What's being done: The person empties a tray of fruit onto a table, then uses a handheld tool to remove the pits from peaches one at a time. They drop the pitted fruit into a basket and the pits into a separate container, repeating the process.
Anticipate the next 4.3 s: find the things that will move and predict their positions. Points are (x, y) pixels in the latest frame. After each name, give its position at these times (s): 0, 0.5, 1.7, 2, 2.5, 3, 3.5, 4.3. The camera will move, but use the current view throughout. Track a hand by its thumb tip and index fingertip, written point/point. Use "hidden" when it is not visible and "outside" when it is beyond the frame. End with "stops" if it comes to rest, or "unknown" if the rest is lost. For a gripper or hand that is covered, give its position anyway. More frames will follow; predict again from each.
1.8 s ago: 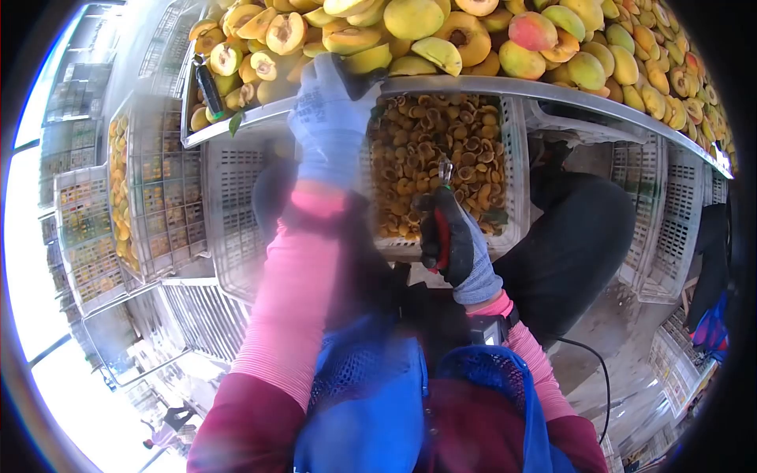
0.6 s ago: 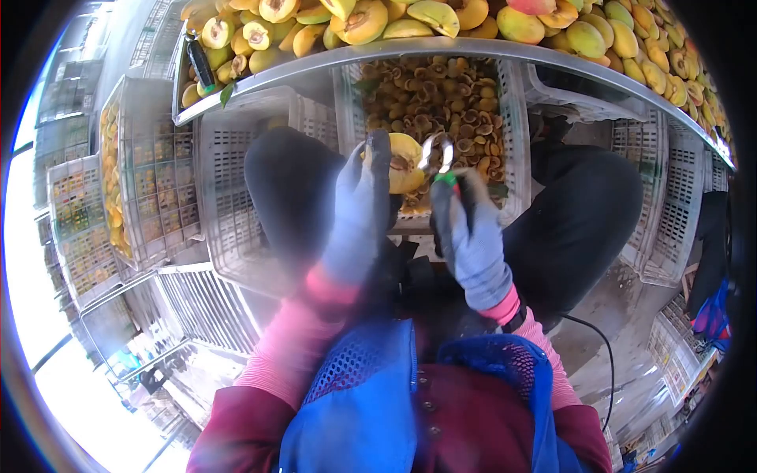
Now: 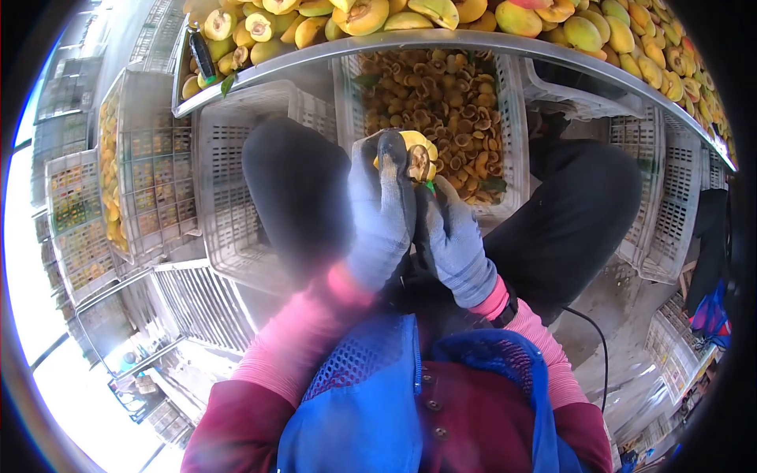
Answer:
red-handled pitting tool: (428, 186) (426, 189) (424, 218) (431, 200) (461, 144) (461, 156) (435, 203) (449, 221)
yellow-green peach half: (412, 156) (408, 170) (293, 170) hidden hidden hidden hidden hidden
yellow peach half: outside outside outside outside (419, 105) (402, 151) (423, 167) (442, 174)
left hand: (389, 151)/(394, 135) (397, 140)/(415, 149) (264, 157)/(270, 140) (284, 71)/(250, 59) (387, 139)/(391, 78) (385, 129)/(402, 132) (399, 151)/(400, 135) (441, 161)/(439, 148)
right hand: (422, 210)/(424, 183) (418, 230)/(419, 195) (436, 193)/(418, 218) (439, 175)/(421, 199) (472, 124)/(442, 142) (444, 178)/(442, 154) (422, 219)/(433, 204) (456, 202)/(437, 236)

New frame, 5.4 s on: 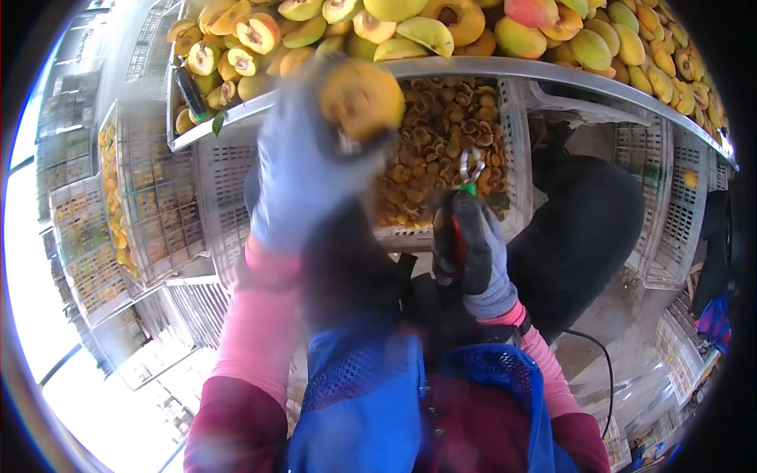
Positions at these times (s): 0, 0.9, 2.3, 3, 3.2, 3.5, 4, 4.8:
red-handled pitting tool: (466, 199) (431, 252) (421, 279) (437, 261) (440, 254) (438, 236) (461, 211) (435, 237)
large orange peach half: (361, 101) (413, 217) (403, 229) (380, 215) (224, 210) hidden hidden hidden
green-skinned peach half: hidden (349, 53) (349, 53) (349, 53) (349, 53) (349, 53) (409, 175) (420, 208)
left hand: (386, 134)/(339, 57) (384, 213)/(403, 197) (406, 225)/(413, 199) (344, 199)/(361, 193) (222, 203)/(218, 187) (331, 97)/(298, 65) (403, 169)/(401, 141) (410, 196)/(417, 176)
right hand: (463, 192)/(438, 208) (415, 270)/(431, 255) (429, 252)/(414, 293) (447, 238)/(434, 271) (447, 230)/(431, 261) (448, 212)/(427, 240) (458, 220)/(444, 211) (429, 260)/(434, 234)

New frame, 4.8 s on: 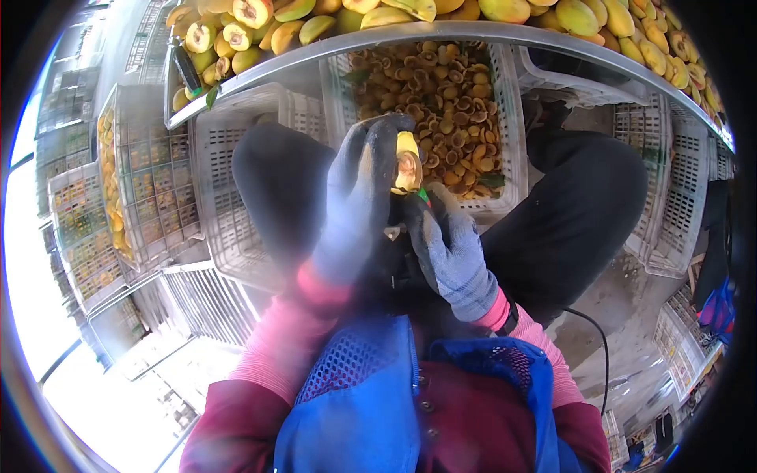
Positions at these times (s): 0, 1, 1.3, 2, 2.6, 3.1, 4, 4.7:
red-handled pitting tool: (422, 195) (426, 199) (423, 202) (414, 244) (428, 217) (444, 187) (441, 181) (415, 208)
green-skinned peach half: (405, 163) (409, 167) (409, 170) (409, 187) (255, 164) hidden hidden hidden
red-centered peach half: (252, 11) (252, 11) (252, 11) (252, 11) (252, 11) outside (398, 163) (399, 176)
left hand: (392, 146)/(400, 129) (379, 145)/(399, 132) (382, 153)/(400, 135) (395, 166)/(408, 159) (243, 154)/(240, 139) (282, 6)/outside (375, 154)/(399, 155) (365, 156)/(389, 154)
right hand: (415, 219)/(421, 193) (424, 221)/(429, 185) (420, 228)/(429, 189) (419, 215)/(397, 248) (437, 191)/(425, 222) (454, 163)/(431, 190) (416, 197)/(426, 165) (406, 228)/(414, 203)

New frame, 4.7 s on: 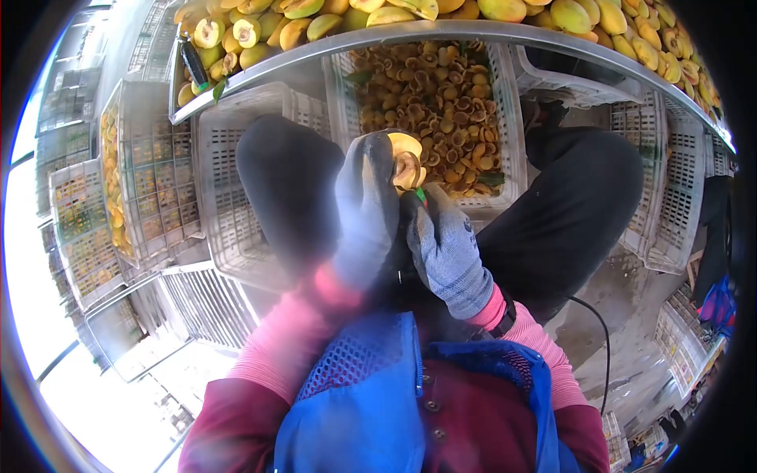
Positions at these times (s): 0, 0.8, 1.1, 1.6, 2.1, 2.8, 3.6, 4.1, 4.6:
red-handled pitting tool: (420, 194) (425, 232) (431, 219) (429, 197) (423, 150) (437, 162) (405, 183) (420, 217) (451, 197)
red-centered peach half: (405, 162) (414, 173) (421, 170) hidden hidden hidden hidden hidden hidden
yellow peach half: hidden hidden hidden hidden (334, 109) (407, 159) (409, 155) (410, 167) (382, 160)
left hand: (373, 140)/(395, 141) (409, 154)/(415, 152) (406, 149)/(421, 150) (235, 101)/(207, 94) (318, 110)/(314, 83) (383, 138)/(397, 138) (378, 142)/(396, 143) (394, 146)/(408, 140) (347, 145)/(373, 141)
right hand: (411, 213)/(419, 190) (433, 200)/(414, 247) (443, 195)/(438, 235) (434, 173)/(420, 201) (416, 143)/(396, 156) (418, 185)/(428, 167) (414, 204)/(404, 186) (428, 190)/(416, 234) (452, 179)/(441, 218)

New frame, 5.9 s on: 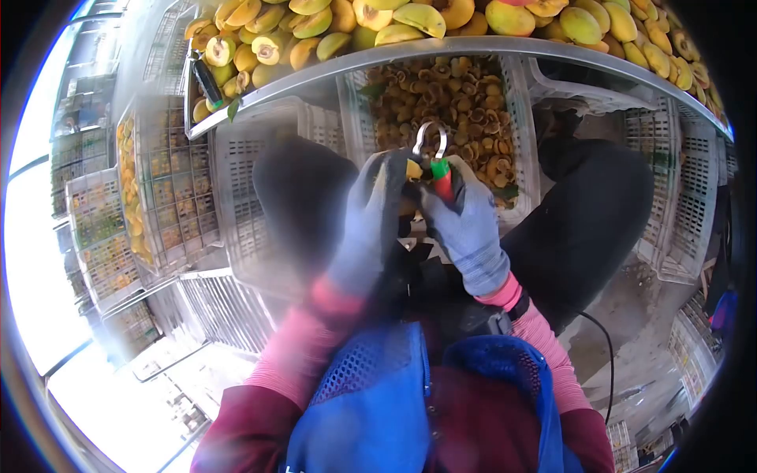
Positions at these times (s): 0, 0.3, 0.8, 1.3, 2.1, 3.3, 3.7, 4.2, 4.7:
red-handled pitting tool: (440, 174) (442, 225) (426, 221) (419, 219) (435, 226) (412, 202) (411, 207) (421, 242) (418, 239)
yellow-orange peach half: (410, 170) (405, 201) (411, 193) (422, 192) (353, 192) hidden hidden hidden hidden
small yellow peach half: (267, 48) (267, 48) (267, 48) (267, 48) (267, 48) (399, 172) (419, 187) stops
left hand: (394, 163)/(409, 157) (375, 168)/(398, 169) (378, 173)/(404, 161) (407, 178)/(406, 158) (332, 175)/(336, 161) (386, 160)/(386, 144) (406, 165)/(420, 164) (401, 177)/(408, 160) (411, 183)/(413, 171)
right hand: (422, 195)/(426, 177) (423, 228)/(438, 205) (418, 236)/(426, 224) (428, 228)/(414, 240) (447, 203)/(435, 242) (402, 226)/(405, 201) (416, 230)/(405, 218) (427, 211)/(413, 257) (428, 212)/(408, 248)

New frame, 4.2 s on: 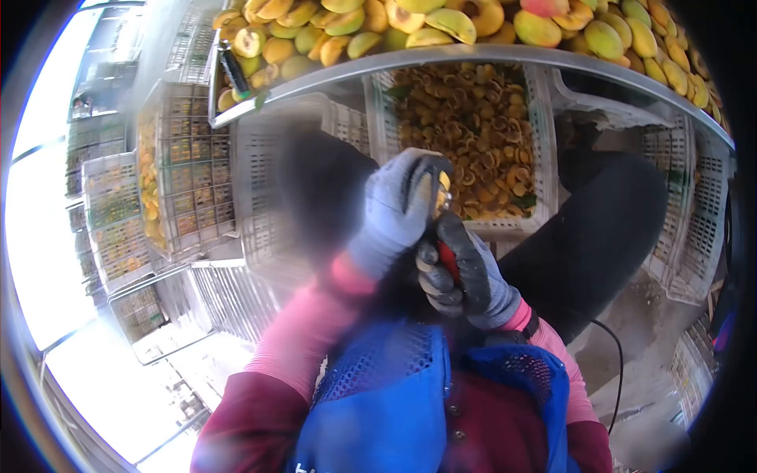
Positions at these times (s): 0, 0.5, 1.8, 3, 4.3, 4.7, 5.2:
red-handled pitting tool: (444, 242) (441, 239) (469, 204) (459, 215) (455, 214) (464, 205) (483, 169)
left hand: (427, 177)/(436, 161) (435, 185)/(437, 173) (332, 56)/(318, 33) (438, 175)/(432, 157) (273, 98)/(257, 90) (332, 59)/(315, 39) (427, 208)/(413, 145)
right hand: (451, 212)/(434, 256) (451, 213)/(432, 247) (473, 181)/(455, 203) (451, 237)/(464, 202) (463, 190)/(444, 219) (471, 184)/(454, 204) (459, 185)/(444, 171)

